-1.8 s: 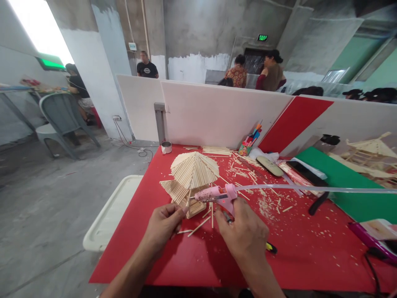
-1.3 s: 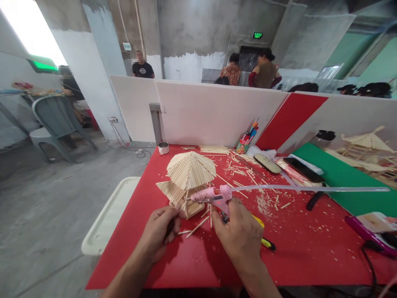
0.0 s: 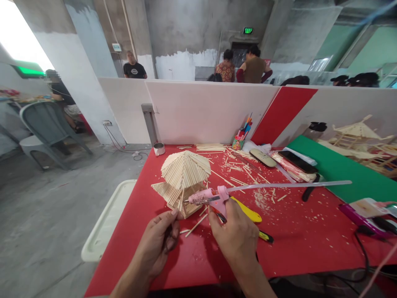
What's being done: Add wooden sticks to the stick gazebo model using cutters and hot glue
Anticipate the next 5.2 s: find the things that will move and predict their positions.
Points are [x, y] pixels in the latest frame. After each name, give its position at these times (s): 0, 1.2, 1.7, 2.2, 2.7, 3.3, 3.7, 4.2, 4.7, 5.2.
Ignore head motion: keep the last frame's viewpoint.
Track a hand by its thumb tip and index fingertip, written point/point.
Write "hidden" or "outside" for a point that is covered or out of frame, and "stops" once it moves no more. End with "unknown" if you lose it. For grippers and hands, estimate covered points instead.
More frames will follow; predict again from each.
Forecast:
pink hot glue gun: [213, 197] [213, 196] [215, 196] [252, 198] [272, 213] stops
left hand: [177, 209]/[182, 219] [178, 211]/[181, 221] [180, 209]/[183, 220] [180, 209]/[184, 219] [183, 211]/[186, 220] [183, 212]/[179, 235] [181, 212]/[178, 234] [183, 212]/[181, 227] [182, 206]/[180, 223] [188, 209]/[184, 225]
right hand: [217, 207]/[222, 204] [217, 207]/[221, 204] [212, 205]/[224, 198] [250, 210]/[255, 207] [244, 213]/[242, 206] [190, 222]/[184, 212] [189, 221]/[184, 212] [189, 220]/[185, 212] [188, 221]/[183, 211] [193, 220]/[189, 212]

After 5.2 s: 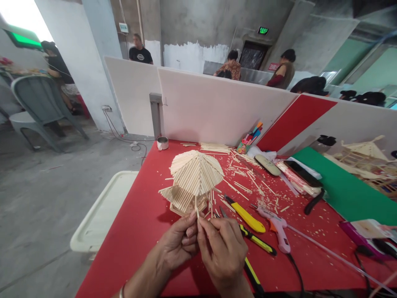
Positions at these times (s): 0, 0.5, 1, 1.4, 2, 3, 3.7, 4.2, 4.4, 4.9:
right hand: [203, 228]/[200, 219] [203, 227]/[200, 218] [203, 223]/[198, 212] [202, 223]/[197, 213] [198, 225]/[196, 213] stops

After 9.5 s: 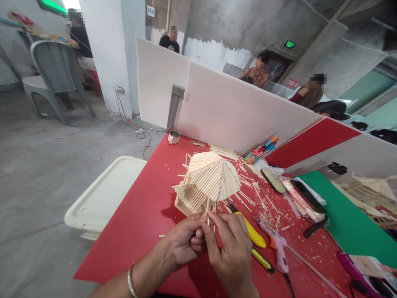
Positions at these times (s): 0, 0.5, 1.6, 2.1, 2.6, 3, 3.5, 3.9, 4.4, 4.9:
left hand: [209, 217]/[201, 228] [211, 218]/[201, 227] [210, 218]/[201, 227] [210, 216]/[200, 228] [211, 219]/[205, 225] [212, 221]/[205, 226] [212, 224]/[204, 227] [212, 222]/[204, 226] stops

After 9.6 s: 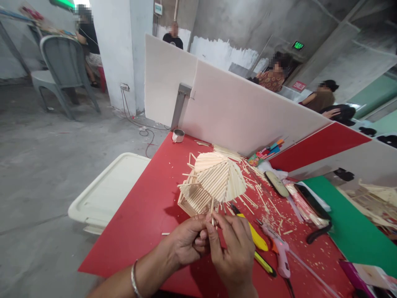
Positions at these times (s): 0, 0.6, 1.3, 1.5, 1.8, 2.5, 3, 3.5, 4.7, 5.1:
left hand: [216, 223]/[207, 227] [216, 222]/[207, 227] [209, 212]/[206, 228] [208, 215]/[207, 228] [209, 215]/[207, 227] [209, 216]/[206, 229] [211, 218]/[207, 227] [212, 220]/[208, 226] [213, 220]/[208, 227] [214, 223]/[211, 226]

